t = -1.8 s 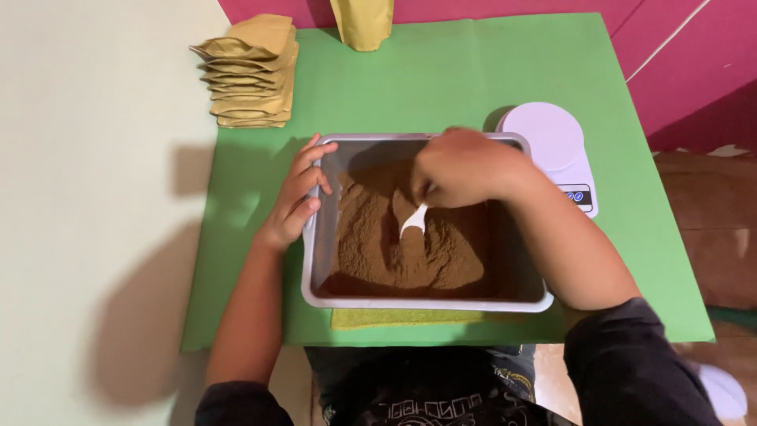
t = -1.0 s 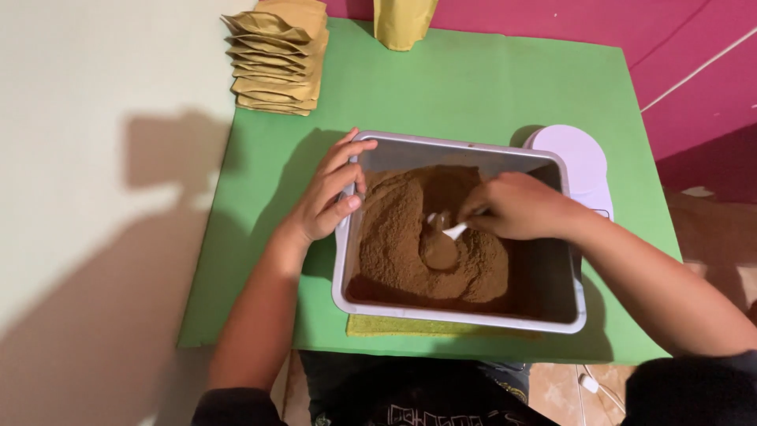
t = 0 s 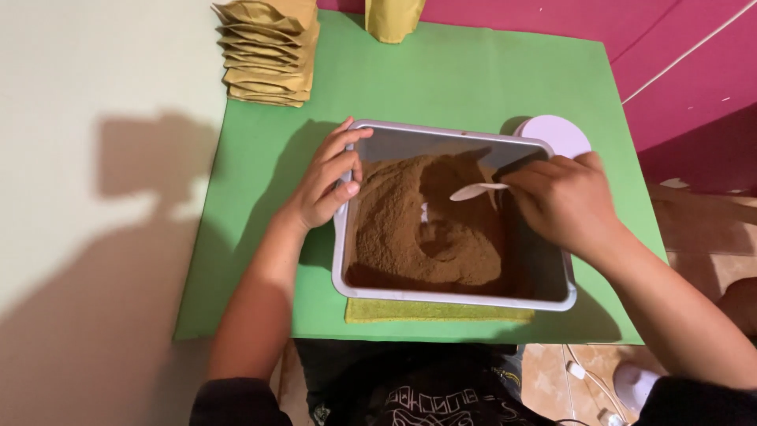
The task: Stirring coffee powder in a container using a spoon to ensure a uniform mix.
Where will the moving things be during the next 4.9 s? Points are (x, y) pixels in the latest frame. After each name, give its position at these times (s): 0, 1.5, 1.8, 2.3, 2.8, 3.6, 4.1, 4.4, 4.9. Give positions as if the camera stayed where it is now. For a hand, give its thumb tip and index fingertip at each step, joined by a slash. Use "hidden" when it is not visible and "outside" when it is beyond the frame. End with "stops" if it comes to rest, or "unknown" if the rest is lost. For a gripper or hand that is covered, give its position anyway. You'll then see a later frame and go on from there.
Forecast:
white plastic spoon: (477, 189) (479, 222) (465, 175) (454, 220) (458, 179) (490, 223) (439, 212) (454, 226) (468, 180)
right hand: (511, 187)/(510, 184) (500, 215)/(491, 214) (484, 161)/(492, 162) (472, 208)/(469, 209) (482, 167)/(485, 167) (512, 221)/(502, 215) (470, 199)/(460, 199) (480, 214)/(468, 216) (501, 172)/(494, 169)

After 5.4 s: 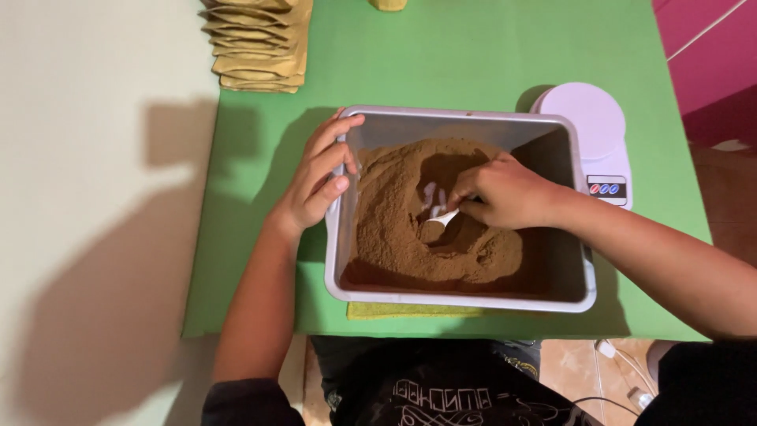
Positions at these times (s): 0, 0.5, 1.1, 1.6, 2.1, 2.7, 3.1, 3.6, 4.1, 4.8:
white plastic spoon: (442, 220) (488, 174) (455, 225) (526, 222) (436, 197) (516, 219) (455, 177) (436, 192) (451, 177) (444, 174)
right hand: (459, 208)/(451, 208) (544, 158)/(516, 158) (469, 213)/(458, 219) (558, 219)/(544, 217) (469, 179)/(455, 178) (562, 213)/(544, 211) (493, 157)/(482, 163) (475, 172)/(459, 178) (482, 152)/(474, 155) (473, 150)/(464, 158)

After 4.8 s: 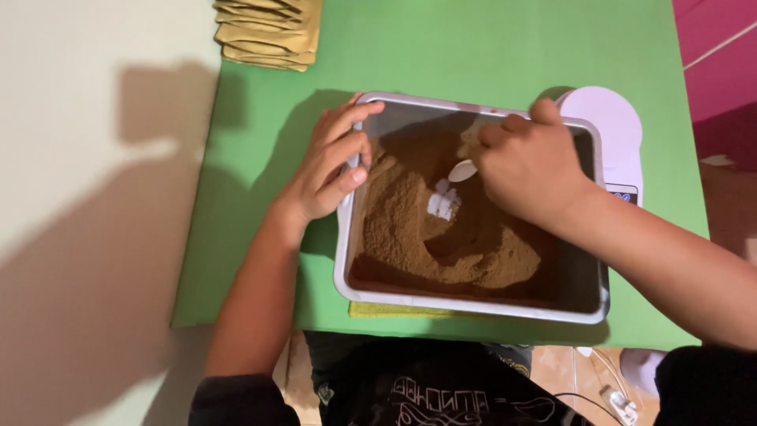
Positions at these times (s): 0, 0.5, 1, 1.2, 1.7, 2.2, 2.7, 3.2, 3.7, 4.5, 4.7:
white plastic spoon: (464, 170) (460, 214) (472, 215) (530, 206) (459, 211) (440, 158) (455, 176) (459, 206) (484, 139) (465, 188) (484, 135)
right hand: (498, 148)/(487, 155) (475, 199)/(469, 196) (493, 202)/(483, 201) (561, 198)/(544, 202) (481, 200)/(469, 199) (473, 160)/(467, 154) (493, 163)/(479, 165) (483, 193)/(472, 193) (528, 147)/(521, 149) (501, 175)/(486, 175) (513, 139)/(515, 135)

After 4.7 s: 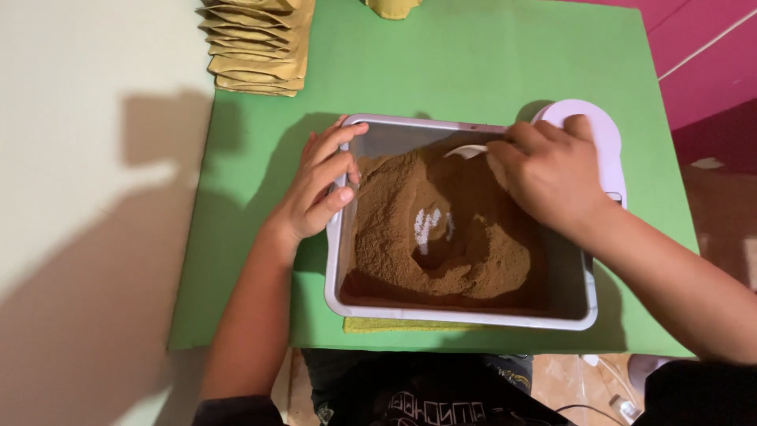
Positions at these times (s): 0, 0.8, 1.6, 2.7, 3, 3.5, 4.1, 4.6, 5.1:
white plastic spoon: (468, 150) (455, 242) (437, 207) (450, 242) (443, 236) (443, 231) (443, 218) (455, 200) (456, 195)
right hand: (496, 153)/(497, 149) (472, 230)/(466, 238) (473, 178)/(458, 195) (482, 222)/(479, 235) (473, 215)/(463, 220) (489, 202)/(494, 236) (468, 195)/(466, 195) (479, 179)/(480, 183) (487, 177)/(482, 177)

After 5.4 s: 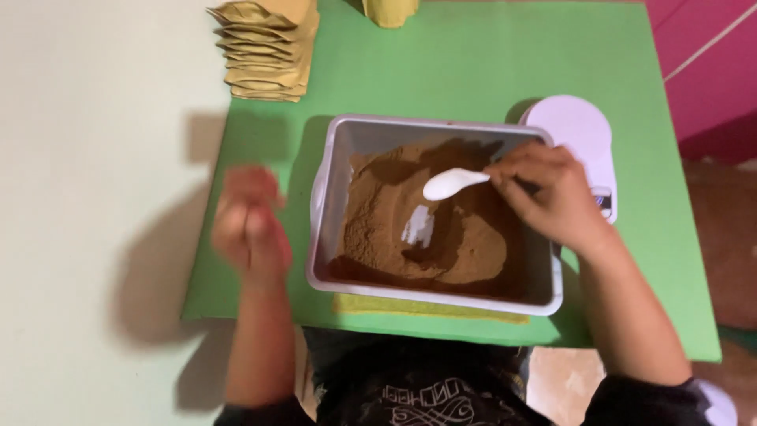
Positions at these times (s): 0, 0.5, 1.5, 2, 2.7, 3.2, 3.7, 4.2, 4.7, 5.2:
white plastic spoon: (455, 182) (452, 195) (456, 188) (454, 188) (454, 192) (479, 168) (483, 162) (487, 248) (467, 229) (479, 196)
left hand: (257, 207)/(274, 217) outside outside outside (337, 344)/(342, 335) (351, 264)/(342, 279) (357, 271)/(358, 275) (359, 281)/(354, 278) (363, 278)/(359, 274) (326, 194)/(337, 184)
right hand: (494, 176)/(487, 176) (492, 191)/(481, 186) (494, 188)/(483, 182) (494, 188)/(486, 187) (497, 191)/(480, 184) (515, 171)/(506, 166) (516, 172)/(509, 161) (528, 238)/(516, 237) (499, 225)/(496, 232) (502, 172)/(501, 181)

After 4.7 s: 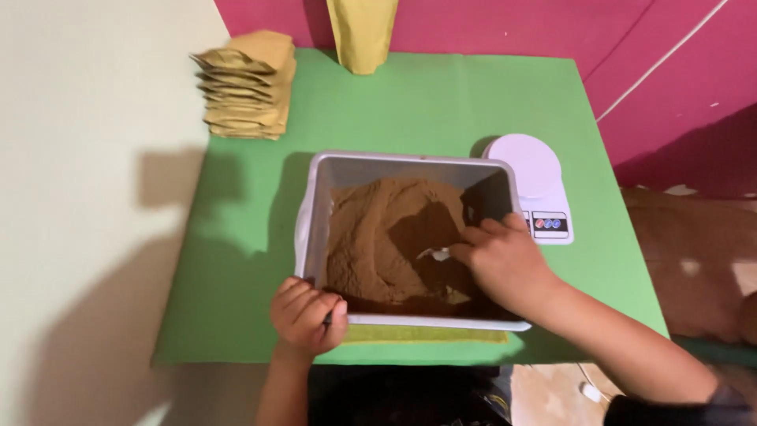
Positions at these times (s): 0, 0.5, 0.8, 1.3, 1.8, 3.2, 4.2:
white plastic spoon: (438, 253) (447, 223) (440, 212) (356, 239) hidden hidden (424, 217)
left hand: (343, 304)/(339, 302) (306, 224)/(316, 214) (321, 173)/(327, 171) (313, 188)/(332, 190) stops
right hand: (466, 248)/(464, 256) (466, 200)/(466, 208) (468, 200)/(470, 205) (379, 221)/(376, 231) (399, 237)/(407, 255) (394, 268)/(405, 273) (439, 208)/(444, 217)

